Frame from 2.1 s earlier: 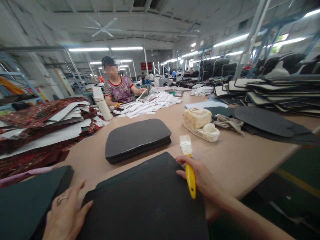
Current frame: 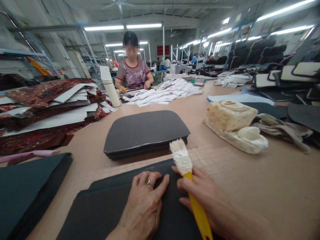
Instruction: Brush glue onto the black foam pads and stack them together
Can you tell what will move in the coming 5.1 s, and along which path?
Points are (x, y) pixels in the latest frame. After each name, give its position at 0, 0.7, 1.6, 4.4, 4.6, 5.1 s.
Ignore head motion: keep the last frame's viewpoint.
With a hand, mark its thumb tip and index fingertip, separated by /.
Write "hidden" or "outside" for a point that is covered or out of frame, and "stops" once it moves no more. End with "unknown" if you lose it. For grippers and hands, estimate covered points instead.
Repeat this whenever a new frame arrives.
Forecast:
yellow-handled glue brush: hidden (187, 192) (193, 195) outside outside (109, 236)
black foam pad: (133, 217) outside outside stops
dark green fabric panel: (22, 193) (22, 193) (22, 193) outside outside (93, 239)
left hand: (154, 193)/(170, 177) (156, 195)/(170, 180) (83, 222)/(95, 200) unknown

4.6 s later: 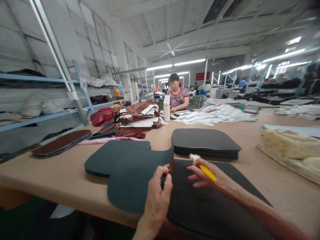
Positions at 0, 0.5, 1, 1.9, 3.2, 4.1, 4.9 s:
yellow-handled glue brush: (203, 167) (197, 171) (245, 153) hidden (179, 125) (185, 117) (224, 117)
dark green fabric panel: (140, 180) (165, 192) (192, 175) (203, 175) stops
left hand: (169, 174)/(172, 175) (134, 182)/(127, 174) (158, 168)/(159, 163) (187, 150)/(189, 142) (207, 160)/(200, 143) (208, 160)/(200, 143) (204, 160)/(200, 143)
right hand: (191, 168)/(193, 172) (194, 181)/(190, 174) (230, 161)/(233, 155) unknown

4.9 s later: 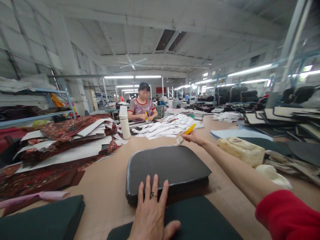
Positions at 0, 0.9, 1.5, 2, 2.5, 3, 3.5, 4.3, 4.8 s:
yellow-handled glue brush: (186, 133) (202, 142) (211, 145) (240, 166) (144, 181) (165, 175) (242, 151) (188, 162) (211, 161)
left hand: (178, 224)/(167, 183) (175, 221)/(168, 182) (176, 222)/(167, 182) (158, 190)/(154, 171) (121, 187)/(129, 170) (123, 186)/(130, 167) (138, 197)/(138, 170) (133, 207)/(138, 166) (136, 201)/(139, 174)
right hand: (182, 136)/(182, 138) (199, 144)/(200, 147) (207, 146)/(204, 147) (222, 167)/(218, 165) (135, 186)/(138, 187) (156, 178)/(161, 182) (226, 154)/(238, 162) (181, 165)/(180, 167) (200, 162)/(208, 167)

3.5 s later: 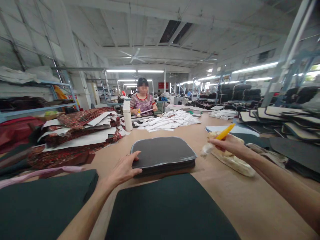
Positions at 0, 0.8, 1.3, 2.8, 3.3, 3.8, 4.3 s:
yellow-handled glue brush: (218, 139) (176, 144) (195, 145) (149, 146) (206, 142) (185, 135) (191, 109)
black foam pad: (162, 151) (162, 151) (162, 151) (165, 148) (155, 142) (154, 141) (156, 104)
left hand: (138, 168)/(139, 152) (135, 176)/(139, 149) (137, 172)/(140, 155) (137, 151)/(139, 151) (127, 147)/(128, 147) (124, 145)/(123, 145) (150, 174)/(151, 159)
right hand: (206, 141)/(215, 146) (170, 145)/(170, 148) (186, 146)/(192, 150) (147, 156)/(142, 147) (196, 149)/(195, 138) (178, 139)/(178, 137) (180, 108)/(183, 107)

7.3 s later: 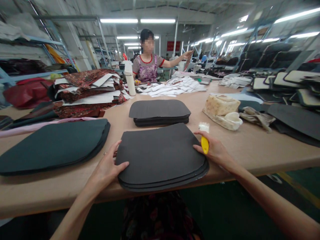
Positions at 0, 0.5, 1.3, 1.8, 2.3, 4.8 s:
left hand: (129, 160)/(122, 141) (128, 158)/(126, 146) (130, 157)/(126, 147) (130, 157)/(125, 147) (129, 160)/(126, 148) (147, 147)/(146, 137)
right hand: (194, 146)/(193, 135) (196, 145)/(193, 135) (199, 146)/(196, 135) (200, 146)/(197, 136) (197, 147)/(197, 141) unknown

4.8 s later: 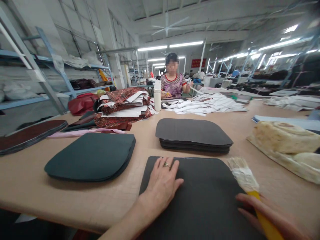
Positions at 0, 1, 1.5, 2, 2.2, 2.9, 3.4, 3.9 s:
yellow-handled glue brush: hidden (237, 179) (242, 180) (239, 179) (239, 181) (196, 165) (168, 155) (167, 155)
black foam pad: (195, 203) (186, 183) (193, 188) (187, 189) (188, 191) (186, 188) (182, 184) (181, 184)
left hand: (179, 180)/(176, 165) (181, 183)/(180, 163) (152, 189)/(151, 164) (148, 160)/(152, 158) (149, 160)/(151, 160) (151, 170)/(144, 150) (151, 168)/(147, 148) (152, 170)/(148, 149)

